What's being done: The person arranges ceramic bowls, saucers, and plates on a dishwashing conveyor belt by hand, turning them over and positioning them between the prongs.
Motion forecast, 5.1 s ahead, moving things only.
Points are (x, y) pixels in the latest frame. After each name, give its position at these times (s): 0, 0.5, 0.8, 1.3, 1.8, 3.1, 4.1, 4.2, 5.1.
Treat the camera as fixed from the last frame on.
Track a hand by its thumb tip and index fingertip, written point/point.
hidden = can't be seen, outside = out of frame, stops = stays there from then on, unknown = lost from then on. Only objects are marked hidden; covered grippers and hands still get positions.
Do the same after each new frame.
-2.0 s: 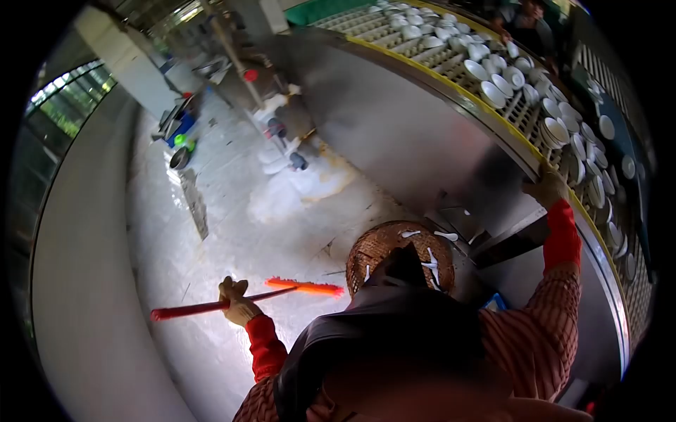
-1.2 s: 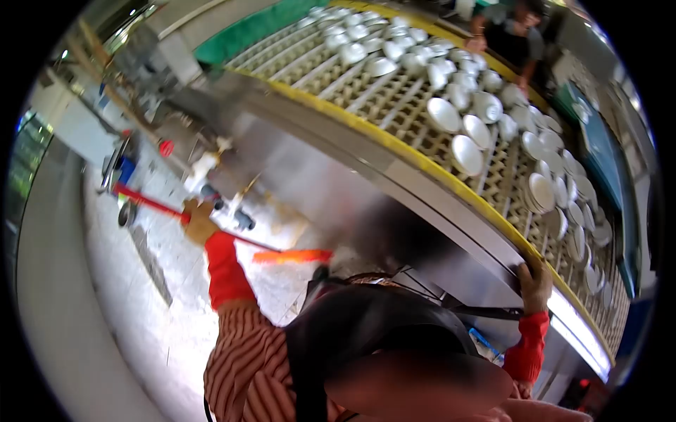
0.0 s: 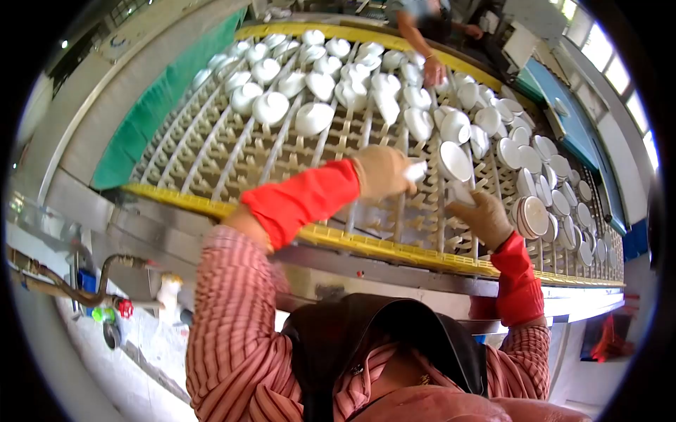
white ceramic bowl: (414, 171) (264, 163) stops
white ceramic bowl: (461, 195) (368, 115) (374, 162) (374, 162) (374, 162) (428, 161) (404, 155) stops
white ceramic bowl: (455, 161) (455, 161) (461, 155) (487, 135) (457, 125) hidden hidden hidden hidden
white ceramic bowl: hidden hidden hidden hidden hidden (511, 152) (463, 160) stops
brown-rimmed white bowl: (532, 217) (532, 217) (532, 217) (532, 217) (532, 217) (532, 217) (532, 221) (499, 214) (334, 181)
left hand: (407, 190)/(405, 175) (233, 154)/(217, 150) (318, 149)/(309, 128) (388, 90)/(373, 90) (393, 104)/(392, 97) (424, 177)/(416, 145) (528, 218)/(534, 211) (500, 200)/(512, 188) (339, 156)/(329, 140)
right hand: (451, 206)/(456, 203) (398, 129)/(391, 106) (450, 174)/(461, 165) (476, 144)/(485, 144) (448, 115)/(462, 113) (510, 142)/(505, 141) (524, 193)/(529, 189) (525, 196)/(530, 188) (487, 194)/(472, 188)

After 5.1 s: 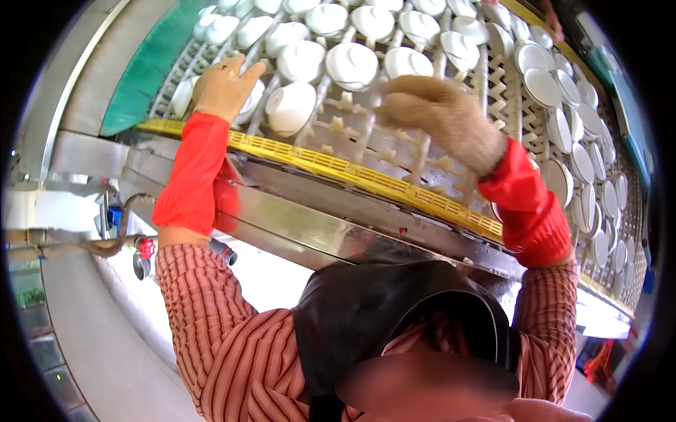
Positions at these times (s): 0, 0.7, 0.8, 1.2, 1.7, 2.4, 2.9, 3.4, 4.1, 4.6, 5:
brown-rimmed white bowl: hidden (519, 207) (512, 211) (414, 155) (359, 112) (359, 112) hidden hidden hidden hidden hidden
brown-rimmed white bowl: hidden (532, 163) (528, 159) (528, 159) (528, 159) (532, 142) (391, 133) stops
brown-rimmed white bowl: hidden (543, 87) (543, 87) (543, 87) (539, 95) (479, 156) stops
brown-rimmed white bowl: hidden hidden hidden hidden hidden hidden (521, 82) (505, 100) stops
brown-rimmed white bowl: hidden hidden hidden hidden hidden hidden hidden (576, 196) (571, 194) (529, 198) (520, 189)
white ceramic bowl: hidden hidden hidden hidden hidden hidden hidden hidden (599, 179) (551, 160) (551, 160)
white ceramic bowl: hidden hidden hidden hidden hidden hidden hidden hidden hidden (592, 163) (567, 131)
left hand: (253, 75)/(247, 63) (490, 200)/(492, 189) (482, 218)/(485, 209) (411, 107)/(419, 121) (470, 180)/(475, 158) (525, 141)/(526, 135) (378, 92)/(367, 72) (553, 216)/(562, 180) (562, 222)/(567, 211) (542, 180)/(550, 179) (554, 196)/(553, 170)
right hand: (393, 101)/(384, 94) (561, 160)/(566, 152) (568, 147)/(573, 135) (539, 110)/(550, 84) (546, 98)/(540, 83) (564, 152)/(571, 151) (556, 95)/(553, 82) (594, 202)/(601, 199) (601, 185)/(614, 168) (583, 177)/(589, 175) (585, 161)/(589, 139)

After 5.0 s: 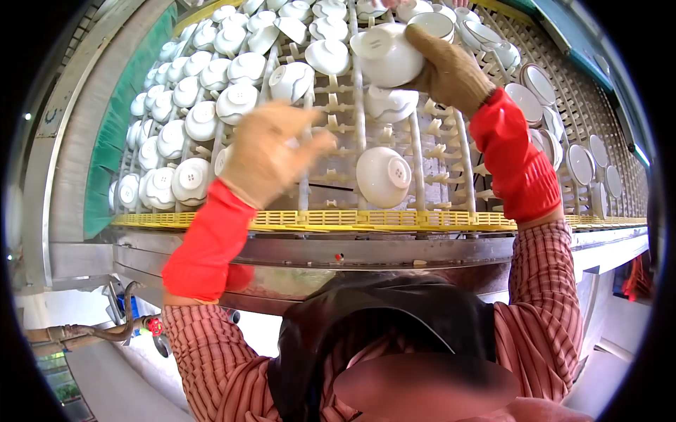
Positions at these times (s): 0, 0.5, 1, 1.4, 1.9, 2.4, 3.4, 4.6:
brown-rimmed white bowl: (292, 164) (269, 163) stops
white ceramic bowl: (388, 55) (323, 106) (323, 106) (323, 106) (323, 106) (323, 106) (323, 106) hidden
white ceramic bowl: (523, 103) (520, 103) (437, 96) stops
white ceramic bowl: hidden hidden hidden (537, 91) (515, 85) (469, 79) (469, 79) hidden
white ceramic bowl: hidden hidden hidden hidden (542, 83) (532, 74) (499, 96) (499, 96)
brown-rimmed white bowl: hidden (525, 170) (525, 170) (525, 170) (525, 170) (525, 170) (524, 171) (418, 137)
brown-rimmed white bowl: hidden hidden hidden hidden (580, 168) (580, 168) (571, 167) (571, 190)
left hand: (326, 145)/(311, 119) (354, 180)/(358, 138) (309, 122)/(302, 98) (403, 53)/(385, 51) (412, 30)/(400, 24) (424, 38)/(405, 27) (513, 188)/(520, 180) (524, 137)/(525, 133)
right hand: (410, 68)/(404, 41) (510, 114)/(517, 102) (508, 85)/(511, 80) (523, 107)/(533, 107) (516, 85)/(518, 72) (512, 89)/(523, 80) (565, 159)/(574, 145) (562, 193)/(567, 162)

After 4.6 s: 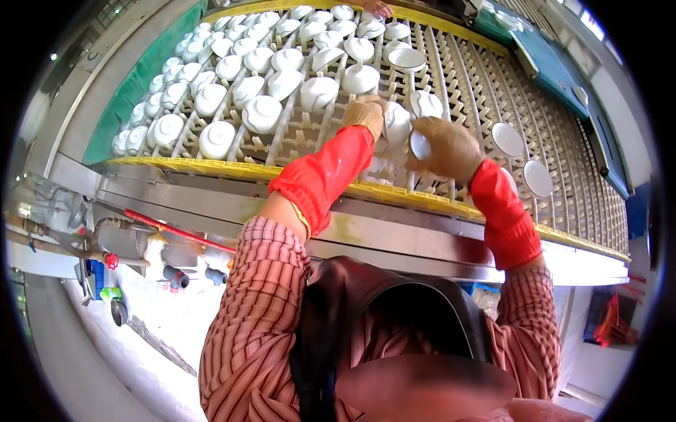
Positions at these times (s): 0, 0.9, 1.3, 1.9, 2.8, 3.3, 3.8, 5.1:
brown-rimmed white bowl: (420, 145) (355, 139) hidden hidden hidden hidden hidden hidden
brown-rimmed white bowl: (507, 139) (507, 139) (489, 121) hidden hidden hidden hidden hidden
brown-rimmed white bowl: (538, 177) (538, 177) (533, 174) (525, 169) (467, 111) stops
brown-rimmed white bowl: hidden (504, 188) (504, 188) (504, 188) (504, 188) (496, 177) (477, 157) (477, 157)
left hand: (374, 106)/(382, 105) (314, 111)/(306, 89) (400, 115)/(384, 103) (423, 92)/(397, 86) (416, 84)/(409, 81) (424, 146)/(423, 113) (435, 173)/(433, 168) (364, 57)/(334, 40)
right hand: (411, 152)/(415, 115) (461, 125)/(474, 106) (483, 123)/(485, 112) (511, 168)/(521, 144) (518, 124)/(513, 117) (498, 203)/(495, 176) (518, 155)/(507, 150) (557, 215)/(554, 223)

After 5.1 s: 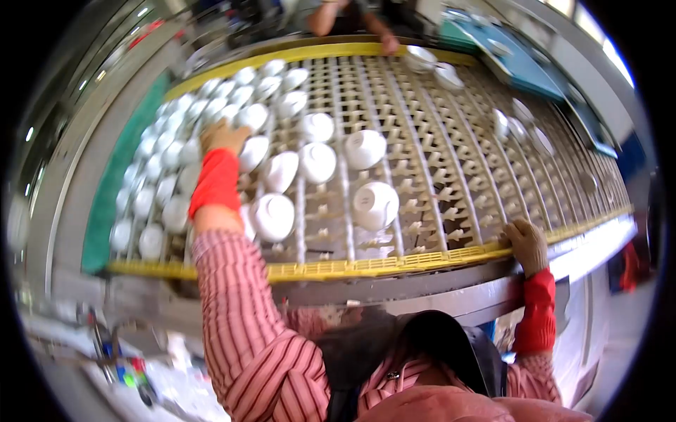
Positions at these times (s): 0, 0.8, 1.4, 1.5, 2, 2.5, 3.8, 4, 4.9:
white ceramic bowl: hidden (547, 138) (547, 138) (547, 138) (551, 139) (533, 128) (435, 156) stops
left hand: (248, 130)/(221, 121) (296, 180)/(280, 169) (499, 248)/(499, 225) (503, 240)/(500, 218) (502, 216)/(488, 206) (499, 200)/(491, 198) (503, 192)/(491, 197) (500, 192)/(487, 195) (501, 192)/(485, 190)
right hand: (509, 225)/(509, 234) (518, 224)/(516, 233) (530, 224)/(523, 227) (534, 229)/(526, 228) (561, 170)/(567, 156) (537, 135)/(538, 134) (530, 122)/(528, 121) (525, 129)/(519, 112) (534, 103)/(536, 94)

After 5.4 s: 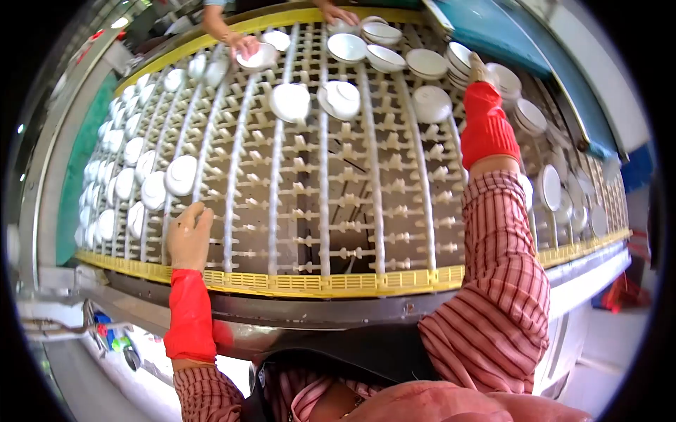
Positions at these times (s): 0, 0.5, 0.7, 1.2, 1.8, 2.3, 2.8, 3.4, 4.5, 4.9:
stack of brown-rimmed bowls: (462, 63) (449, 75) (436, 68) (332, 122) (282, 256) (282, 256) (282, 256) (282, 256) hidden hidden
brown-rimmed white bowl: hidden hidden hidden hidden (244, 258) (240, 244) (132, 250) hidden hidden hidden
brown-rimmed white bowl: hidden hidden hidden hidden (354, 239) (354, 239) (354, 239) (354, 239) (279, 242) (232, 228)
brown-rimmed white bowl: hidden hidden hidden hidden hidden (510, 112) (436, 201) (433, 218) (346, 220) hidden
left hand: (209, 213)/(203, 209) (207, 211)/(203, 211) (211, 210)/(207, 214) (234, 204)/(223, 199) (247, 206)/(227, 188) (229, 204)/(222, 206) (161, 231)/(160, 228) (210, 240)/(213, 225) (273, 263)/(276, 256) (210, 210)/(200, 209)
right hand: (472, 53)/(483, 69) (457, 74)/(462, 62) (440, 65)/(443, 50) (330, 107)/(314, 83) (512, 84)/(528, 93) (514, 118)/(515, 107) (429, 194)/(433, 142) (425, 221)/(422, 199) (352, 244)/(352, 233) (288, 167)/(292, 151)

